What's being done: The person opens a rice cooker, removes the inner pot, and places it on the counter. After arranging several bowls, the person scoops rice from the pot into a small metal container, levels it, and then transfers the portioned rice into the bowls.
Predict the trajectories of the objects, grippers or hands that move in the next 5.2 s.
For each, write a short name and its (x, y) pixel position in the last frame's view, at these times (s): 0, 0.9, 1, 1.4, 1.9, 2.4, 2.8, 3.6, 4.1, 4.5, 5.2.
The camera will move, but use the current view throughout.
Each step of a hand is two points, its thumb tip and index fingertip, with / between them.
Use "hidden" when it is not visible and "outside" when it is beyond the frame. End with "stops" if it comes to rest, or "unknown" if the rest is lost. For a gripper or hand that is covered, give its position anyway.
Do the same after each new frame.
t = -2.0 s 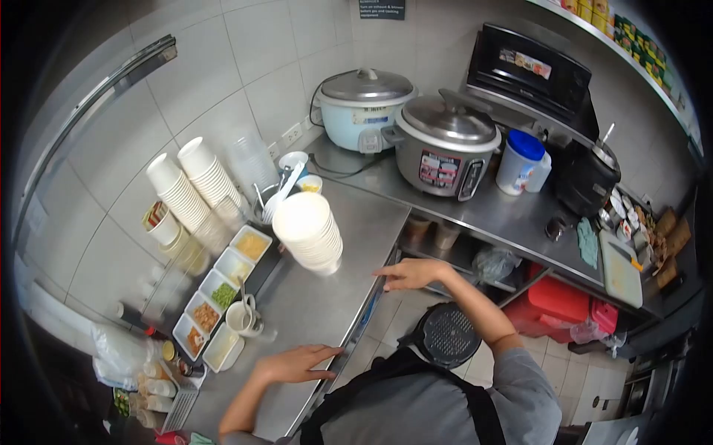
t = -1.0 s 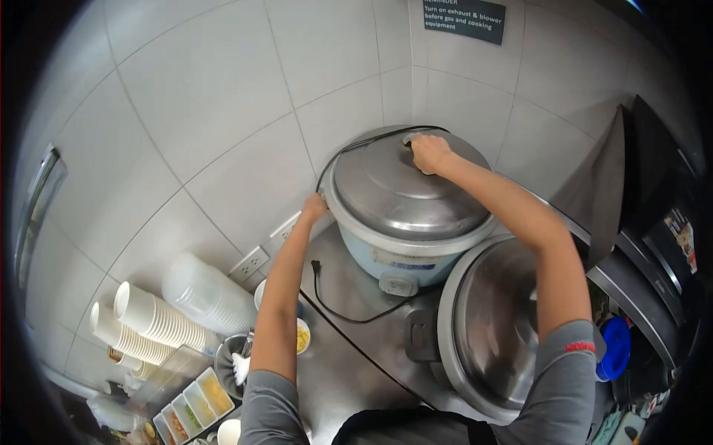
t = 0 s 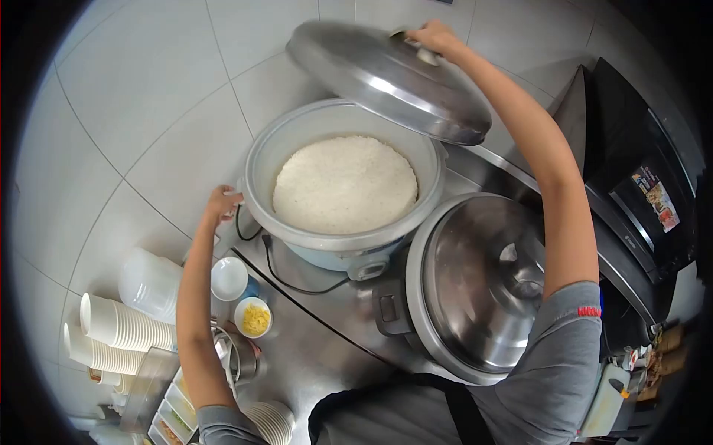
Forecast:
round steel lid with pale handle: (390, 80) (450, 99) (452, 114) (432, 135) (482, 214) stops
metal inner pot of rice: (343, 178) (349, 174) (351, 167) (341, 164) (350, 161) (329, 110) (143, 253) outside outside outside outside
left hand: (241, 194)/(234, 190) (273, 188)/(262, 184) (271, 191)/(260, 185) (265, 186)/(241, 188) (275, 199)/(247, 192) (224, 212)/(169, 181) unknown
right hand: (406, 34)/(418, 41) (438, 108)/(461, 105) (442, 116)/(451, 110) (435, 118)/(439, 123) (404, 112)/(399, 122) (436, 39)/(421, 40) outside outside outside outside unknown

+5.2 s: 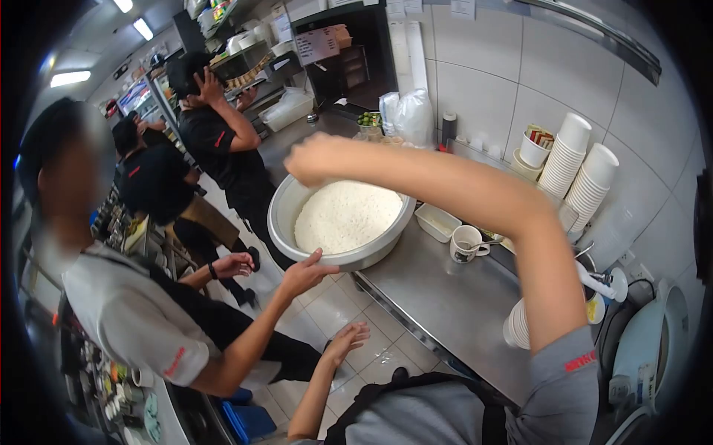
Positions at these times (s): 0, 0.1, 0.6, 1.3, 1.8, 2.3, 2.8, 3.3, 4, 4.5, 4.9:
white paper bowl: hidden hidden hidden hidden hidden (555, 251) (524, 332) (539, 311) stops
white paper bowl: hidden hidden hidden hidden hidden hidden hidden (555, 324) (563, 341) (577, 328) (577, 328)
white paper bowl: hidden hidden hidden hidden hidden hidden hidden (565, 328) (579, 331) (519, 359) (518, 353)
white paper bowl: hidden hidden hidden hidden hidden hidden hidden (575, 334) (589, 334) (531, 361) (530, 355)
white paper bowl: (557, 302) (557, 302) (557, 302) (557, 302) (536, 288) (586, 242) (543, 327) (588, 341) (598, 339) (541, 362) (538, 357)
white paper bowl: hidden hidden hidden hidden hidden (522, 274) (523, 270) (467, 266) (444, 273) stops
white paper bowl: hidden hidden hidden hidden hidden hidden hidden hidden hidden (525, 257) (488, 322)
white paper bowl: hidden hidden hidden hidden hidden hidden hidden (521, 270) (521, 267) (535, 251) (513, 295)
left hand: (359, 326)/(364, 323) (366, 342)/(368, 338) (421, 361)/(423, 341) (526, 331)/(533, 317) (511, 279)/(516, 278) (517, 248)/(506, 244) (508, 249)/(508, 237) (441, 255)/(437, 246) (512, 293)/(516, 286) (527, 282)/(525, 274) (494, 332)/(498, 324)
right hand: (308, 178)/(303, 171) (345, 244)/(339, 233) (359, 357)/(340, 345) (664, 335)/(668, 319) (553, 283)/(556, 276) (594, 236)/(594, 230) (556, 323)/(562, 317) (597, 339)/(602, 335) (602, 347)/(605, 347) (555, 362)/(561, 358) (558, 352)/(558, 352)

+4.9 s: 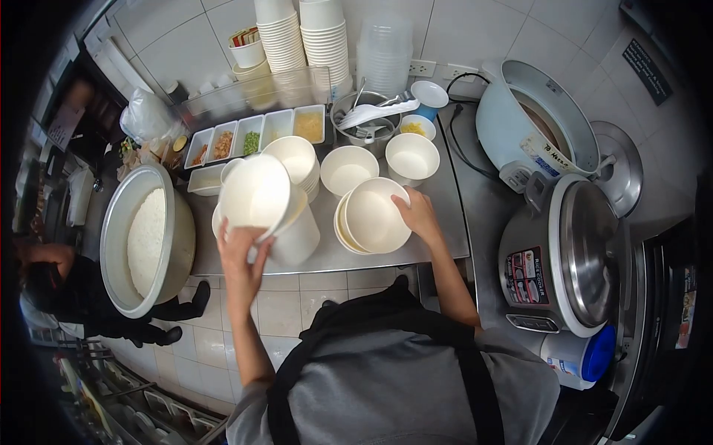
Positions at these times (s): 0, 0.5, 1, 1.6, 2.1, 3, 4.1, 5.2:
metal inner pot of rice: (145, 240) (145, 240) (145, 240) (145, 240) (141, 243) (127, 248) stops
white paper bowl: (370, 219) (435, 205) (433, 211) stops
white paper bowl: (378, 215) (460, 200) (474, 164) (464, 147) stops
white paper bowl: (290, 228) (314, 234) (305, 231) stops
white paper bowl: (255, 196) (291, 219) (249, 221) (208, 292) (199, 276) (187, 231) (204, 209) (204, 209)
white paper bowl: hidden hidden hidden hidden hidden hidden (275, 155) (203, 278)
white paper bowl: hidden hidden hidden hidden hidden hidden (271, 144) (178, 246)
white paper bowl: (292, 159) (292, 159) (292, 159) (292, 159) (292, 159) (292, 159) (279, 132) (197, 231)
left hand: (269, 241)/(265, 233) (306, 249)/(307, 244) (270, 257)/(270, 250) (231, 305)/(227, 299) (219, 290)/(214, 285) (203, 244)/(198, 236) (198, 248)/(179, 242) (231, 287)/(185, 288)
right hand: (393, 196)/(398, 194) (472, 194)/(477, 195) (498, 169)/(498, 173) (482, 157)/(489, 157) (168, 271)/(157, 257) (148, 285)/(142, 271) (278, 171)/(277, 168) (222, 268)/(218, 265)

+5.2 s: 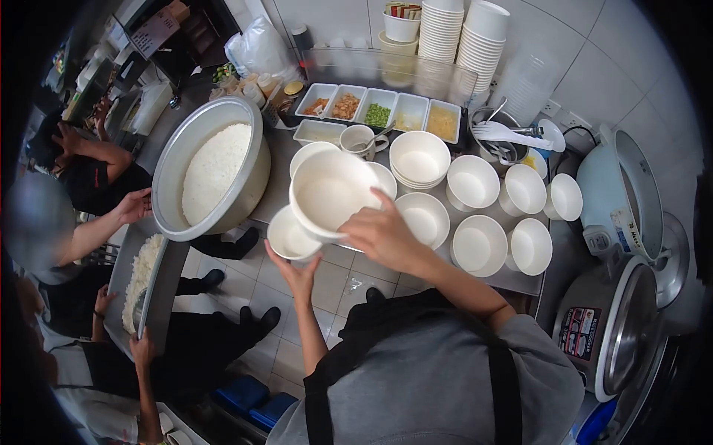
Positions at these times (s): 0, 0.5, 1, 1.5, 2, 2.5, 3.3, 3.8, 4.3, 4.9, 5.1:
white slotted spatula: (510, 136) (510, 136) (510, 136) (510, 136) (510, 136) (532, 132) (562, 142) (577, 94) (351, 77) hidden hidden
white paper bowl: (293, 235) (276, 208) (269, 202) stops
white paper bowl: (330, 205) (319, 228) (331, 221) (323, 224) (323, 216) stops
white paper bowl: (336, 191) (323, 222) (318, 209) (550, 167) (571, 247) stops
left hand: (323, 255)/(268, 239) (296, 230)/(250, 224) (294, 220)/(248, 218) (287, 224)/(248, 229) (285, 234)/(270, 237) (489, 95)/(474, 89) (400, 212)/(379, 203) (433, 244)/(433, 234) (466, 241)/(472, 217) (434, 243)/(436, 222) (520, 204)/(535, 188)
right hand: (348, 239)/(344, 234) (337, 249)/(339, 248) (333, 242)/(334, 240) (532, 199)/(532, 191) (564, 244)/(569, 240) (521, 133)/(519, 129) (581, 161)/(579, 154) (602, 128)/(590, 120) (401, 85)/(373, 84) (241, 110)/(228, 104) (552, 64)/(548, 53)

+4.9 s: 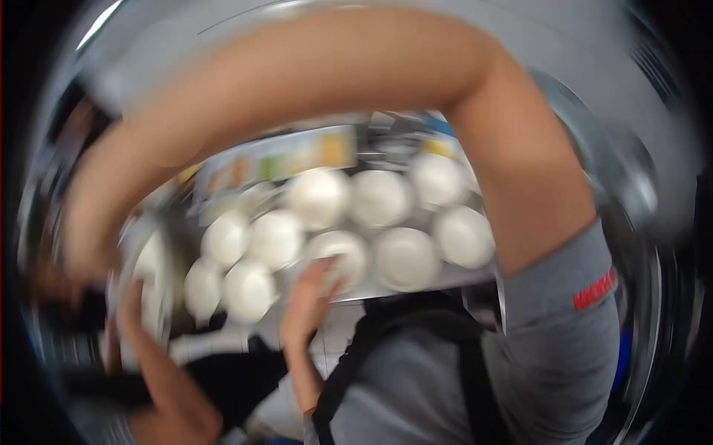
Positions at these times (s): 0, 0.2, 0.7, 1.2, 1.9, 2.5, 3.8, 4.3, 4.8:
domed steel lid with dark grey handle: (607, 262) (607, 262) (615, 276) (608, 378) (522, 397) (526, 403) hidden hidden (618, 352)
white rice paddle: hidden hidden hidden hidden hidden hidden (417, 143) (422, 108) (518, 114)
left hand: (340, 282)/(336, 261) (401, 221)/(413, 196) (551, 204)/(561, 189) (562, 213)/(560, 188) (580, 260)/(595, 262) (574, 271)/(586, 255) (408, 96)/(409, 71) (360, 138)/(363, 127) (494, 221)/(507, 200)
right hand: (141, 221)/(131, 217) (396, 47)/(391, 37) (638, 290)/(648, 255) (619, 417)/(653, 391) (518, 430)/(550, 420) (527, 418)/(550, 409) (399, 152)/(400, 144) (416, 113)/(416, 113) (525, 126)/(521, 132)

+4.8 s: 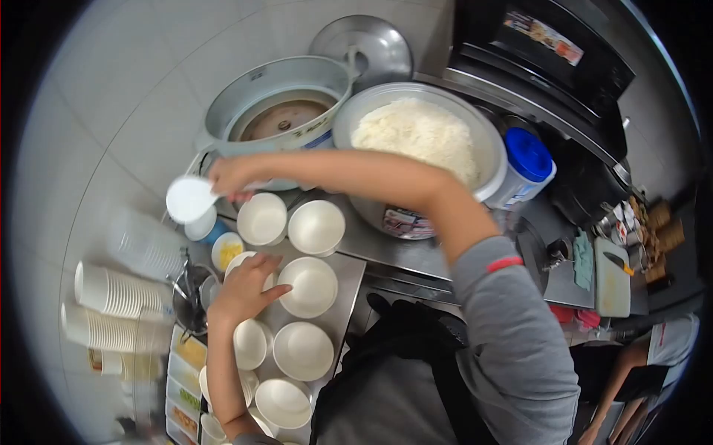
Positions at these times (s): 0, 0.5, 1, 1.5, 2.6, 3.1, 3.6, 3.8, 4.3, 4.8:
white rice paddle: (203, 195) (447, 100) (432, 137) (427, 104) (466, 150) (406, 100) (425, 161) (462, 111) (463, 163) (447, 134)
left hand: (287, 291)/(276, 258) (423, 215)/(354, 173) (423, 214)/(354, 174) (414, 216)/(351, 172) (413, 215)/(352, 173) (363, 191)/(327, 150) (361, 191)/(322, 149) (372, 202)/(329, 154) (394, 207)/(343, 162) (393, 207)/(346, 164)
right hand: (216, 195)/(223, 198) (442, 99)/(442, 94) (423, 139)/(425, 136) (424, 110)/(423, 107) (455, 150)/(454, 148) (402, 99)/(404, 98) (416, 164)/(416, 162) (463, 113)/(462, 108) (451, 157)/(450, 154) (442, 134)/(443, 134)

